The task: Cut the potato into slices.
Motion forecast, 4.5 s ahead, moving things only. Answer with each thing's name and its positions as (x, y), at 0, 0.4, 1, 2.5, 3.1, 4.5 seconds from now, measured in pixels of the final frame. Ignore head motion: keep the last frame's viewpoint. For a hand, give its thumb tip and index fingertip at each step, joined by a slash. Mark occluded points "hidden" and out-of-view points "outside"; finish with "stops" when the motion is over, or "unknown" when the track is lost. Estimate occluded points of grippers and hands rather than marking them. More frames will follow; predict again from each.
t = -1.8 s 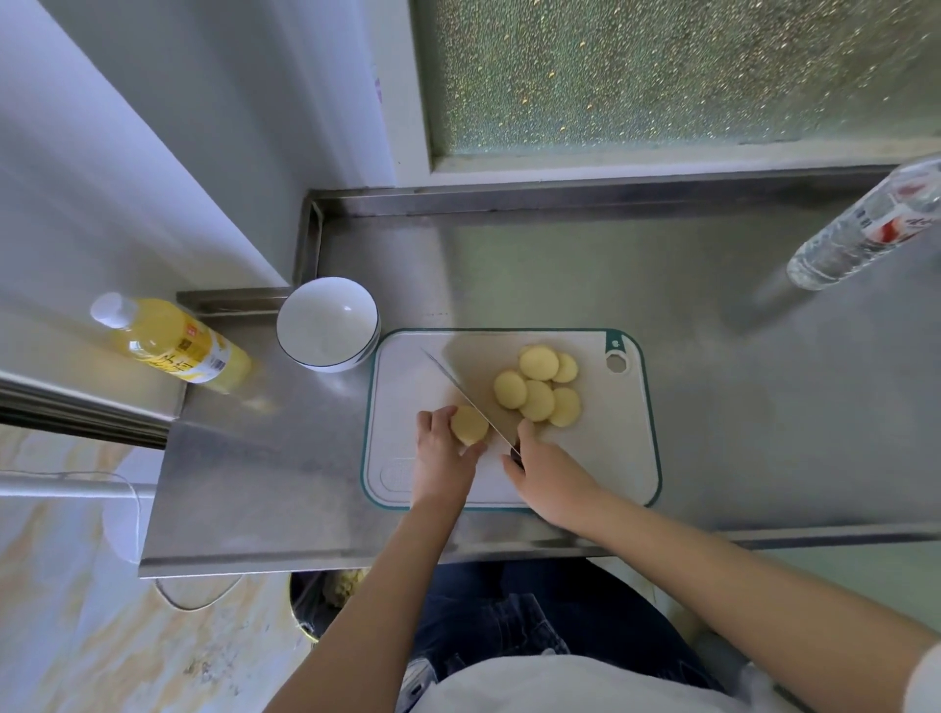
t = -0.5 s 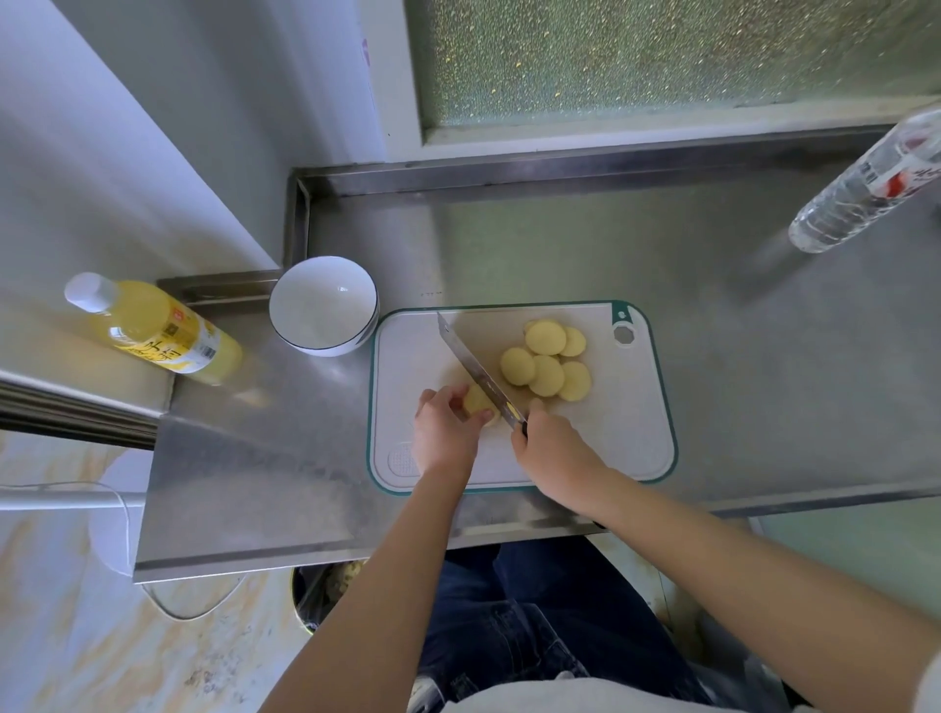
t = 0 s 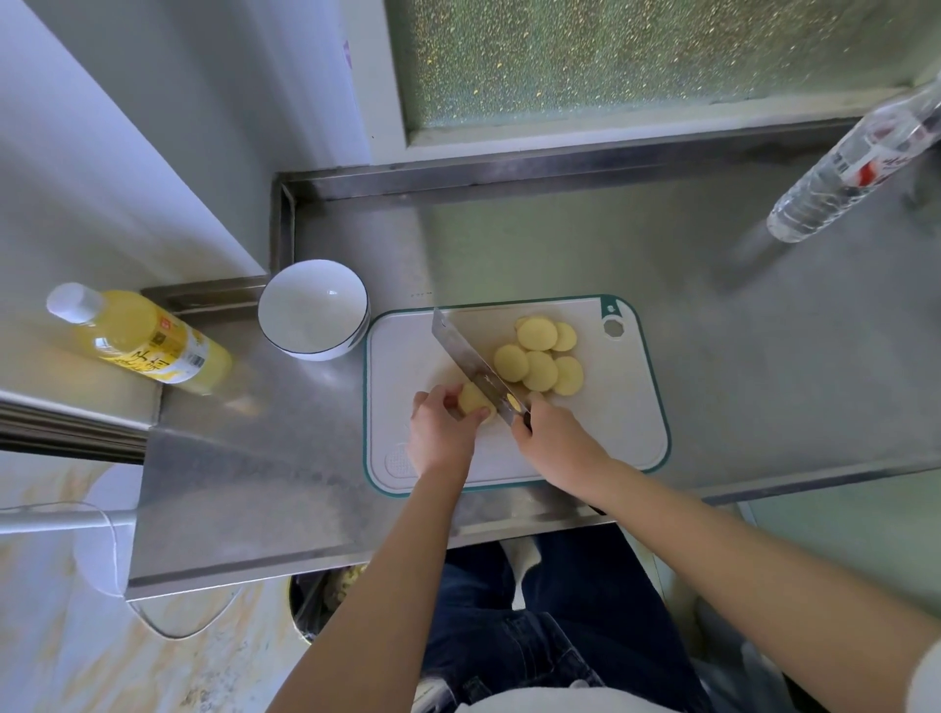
kitchen knife with black handle: (497, 393) (504, 395) (496, 400) (495, 405) (480, 403) (534, 378)
left hand: (486, 405)/(461, 388) (484, 406)/(460, 387) (466, 401)/(457, 393) (455, 402)/(455, 398) (455, 399)/(457, 398) (481, 418)/(491, 386)
right hand: (515, 415)/(520, 423) (518, 414)/(523, 424) (517, 421)/(528, 438) (513, 422)/(528, 438) (498, 427)/(505, 440) (545, 400)/(559, 422)

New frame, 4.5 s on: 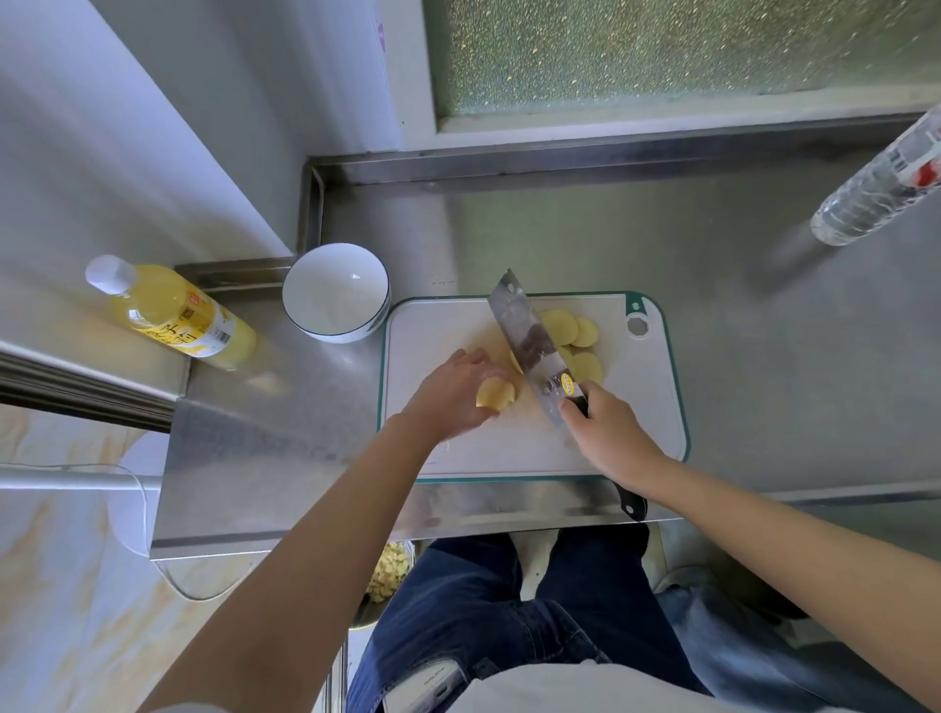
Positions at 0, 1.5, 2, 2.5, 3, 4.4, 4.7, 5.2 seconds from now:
kitchen knife with black handle: (553, 373) (522, 385) (517, 388) (514, 387) (502, 394) (494, 406) stops
yellow potato slice, later diced: (496, 394) (478, 389) stops
left hand: (498, 411)/(509, 380) (491, 406)/(464, 364) (483, 410)/(472, 369) (480, 402)/(467, 370) (480, 403)/(466, 371) (460, 395)/(459, 390) stops
right hand: (563, 397)/(575, 420) (533, 406)/(538, 420) (528, 411)/(539, 422) (530, 406)/(538, 420) (522, 413)/(532, 424) (514, 424)/(520, 436) stops

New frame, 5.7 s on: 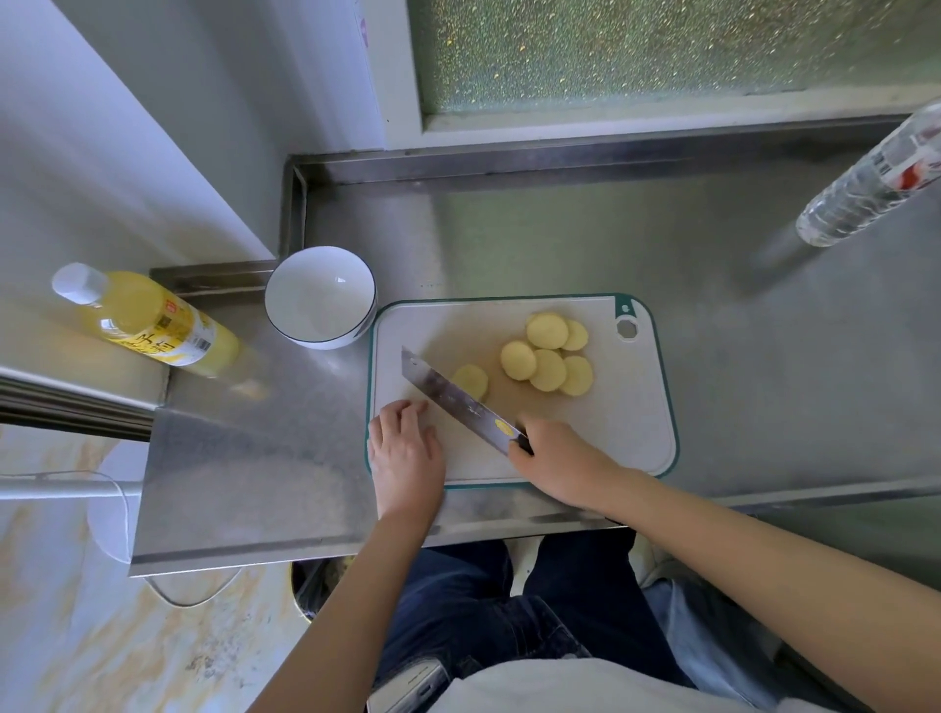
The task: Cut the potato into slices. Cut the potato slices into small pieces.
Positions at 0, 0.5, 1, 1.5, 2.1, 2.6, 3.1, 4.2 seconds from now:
kitchen knife with black handle: (488, 425) (513, 371) (600, 338) (606, 344) (570, 369) (499, 391) (525, 384) (499, 387)
yellow potato slice, later diced: (469, 384) (476, 368) (489, 347) stops
yellow potato slice, later diced: (518, 360) (518, 360) (522, 356) (524, 355) (465, 379) (412, 396) (466, 392) (463, 387)
left hand: (421, 434)/(419, 414) (421, 434)/(422, 409) (531, 366)/(517, 319) (527, 371)/(526, 343) (459, 389)/(459, 374) (409, 397)/(406, 384) (484, 388)/(458, 362) (474, 394)/(456, 369)
right hand: (511, 438)/(529, 452) (529, 386)/(542, 402) (607, 360)/(615, 375) (614, 369)/(628, 383) (576, 392)/(601, 407) (509, 409)/(513, 422) (533, 403)/(537, 414) (509, 409)/(516, 417)

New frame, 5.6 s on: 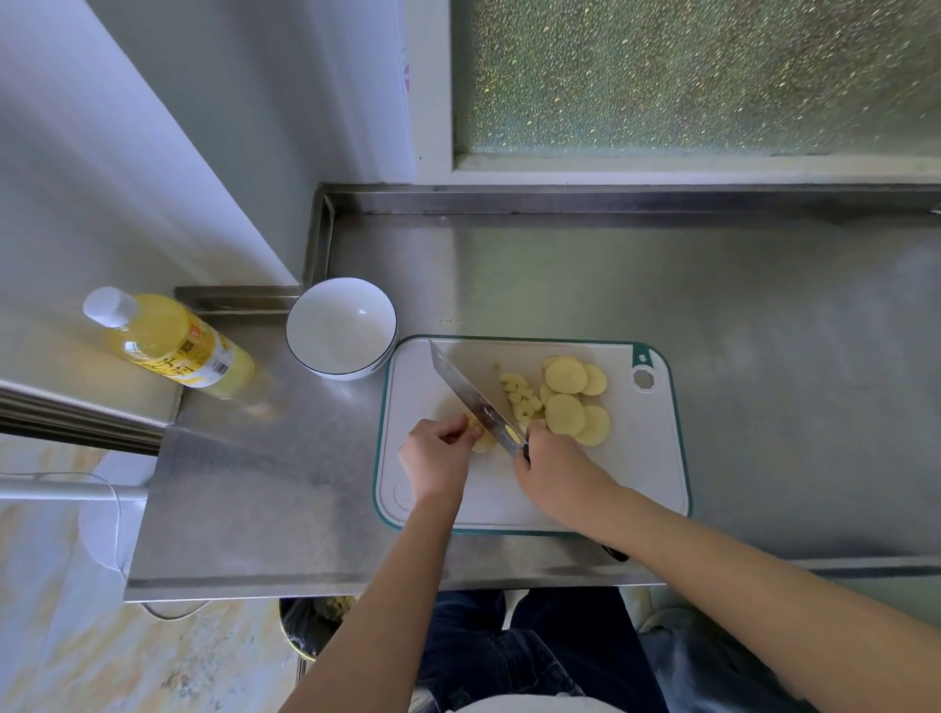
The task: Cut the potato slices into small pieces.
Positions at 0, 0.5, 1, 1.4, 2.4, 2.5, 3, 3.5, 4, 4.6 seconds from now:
kitchen knife with black handle: (501, 431) (494, 430) (500, 433) (502, 430) (491, 434) (490, 437) (496, 435) (547, 424) (546, 431) (519, 436)
left hand: (475, 426)/(464, 415) (477, 427)/(466, 417) (472, 429)/(465, 423) (470, 431)/(467, 429) (467, 435)/(468, 438) (468, 436)/(469, 438) (468, 433)/(468, 432) (466, 443)/(492, 402) (475, 438)/(481, 409) (471, 441)/(462, 410)
right hand: (516, 445)/(526, 452) (512, 454)/(519, 465) (515, 452)/(521, 461) (517, 447)/(524, 453) (507, 450)/(518, 462) (506, 454)/(516, 468) (511, 455)/(517, 465) (562, 446)/(574, 464) (560, 453)/(566, 470) (530, 458)/(534, 469)

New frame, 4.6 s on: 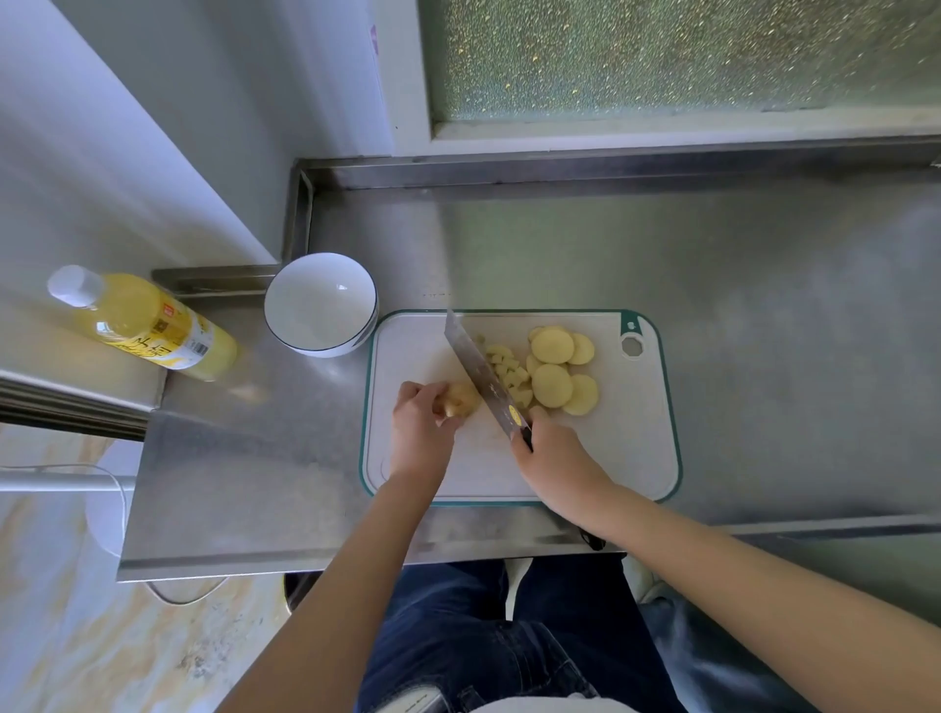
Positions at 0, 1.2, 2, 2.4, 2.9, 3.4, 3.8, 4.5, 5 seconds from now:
kitchen knife with black handle: (504, 407) (493, 412) (487, 405) (491, 406) (484, 416) (477, 413) (472, 414) (528, 382) (609, 352)
yellow potato slice, later diced: (460, 398) (463, 403) (461, 405) (461, 406) (457, 410) (456, 409) (463, 397) (480, 383) (498, 368)
left hand: (457, 415)/(448, 384) (457, 404)/(454, 397) (459, 407)/(453, 396) (451, 411)/(450, 403) (447, 414)/(450, 408) (450, 413)/(452, 407) (451, 412)/(451, 406) (466, 405)/(468, 388) (487, 381)/(500, 349)
right hand: (516, 429)/(520, 439) (510, 429)/(518, 440) (501, 424)/(507, 436) (505, 424)/(508, 435) (501, 433)/(510, 447) (494, 431)/(505, 445) (492, 436)/(501, 449) (541, 406)/(550, 421) (615, 373)/(627, 392)

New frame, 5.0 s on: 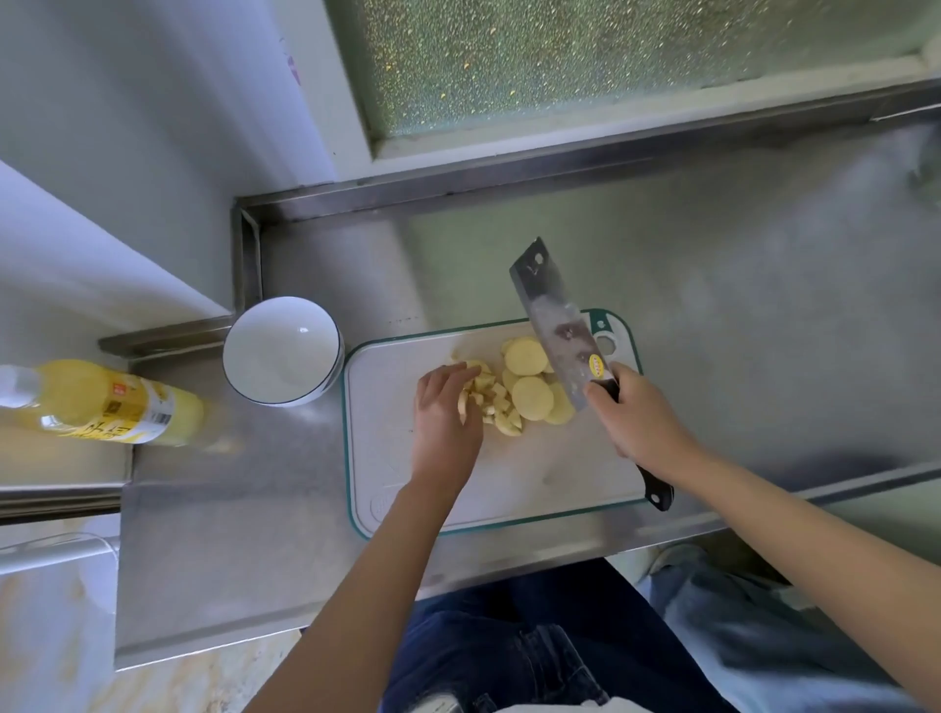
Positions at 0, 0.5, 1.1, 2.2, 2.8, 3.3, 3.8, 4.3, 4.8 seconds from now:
kitchen knife with black handle: (581, 362) (615, 346) (631, 345) (539, 395) (486, 428) (487, 427) (515, 390) (606, 374) (578, 389)
round yellow potato slice: (532, 397) (535, 395) (540, 398) (436, 446) (423, 444) (450, 429) (465, 434) (451, 430) hidden
round yellow potato slice: (560, 404) (560, 404) (560, 404) (560, 404) (560, 404) (560, 404) (558, 413) (557, 421) (478, 412)
left hand: (465, 405)/(473, 370) (555, 420)/(543, 372) (567, 426)/(571, 385) (439, 450)/(437, 433) (438, 459)/(417, 420) (454, 436)/(431, 417) (472, 443)/(460, 410) (558, 436)/(548, 409) (488, 398)/(486, 400)
right hand: (589, 382)/(603, 401) (626, 364)/(631, 380) (642, 363)/(659, 378) (552, 412)/(571, 429) (499, 442)/(504, 448) (497, 444)/(501, 443) (524, 414)/(535, 432) (614, 395)/(621, 411) (585, 408)/(600, 429)

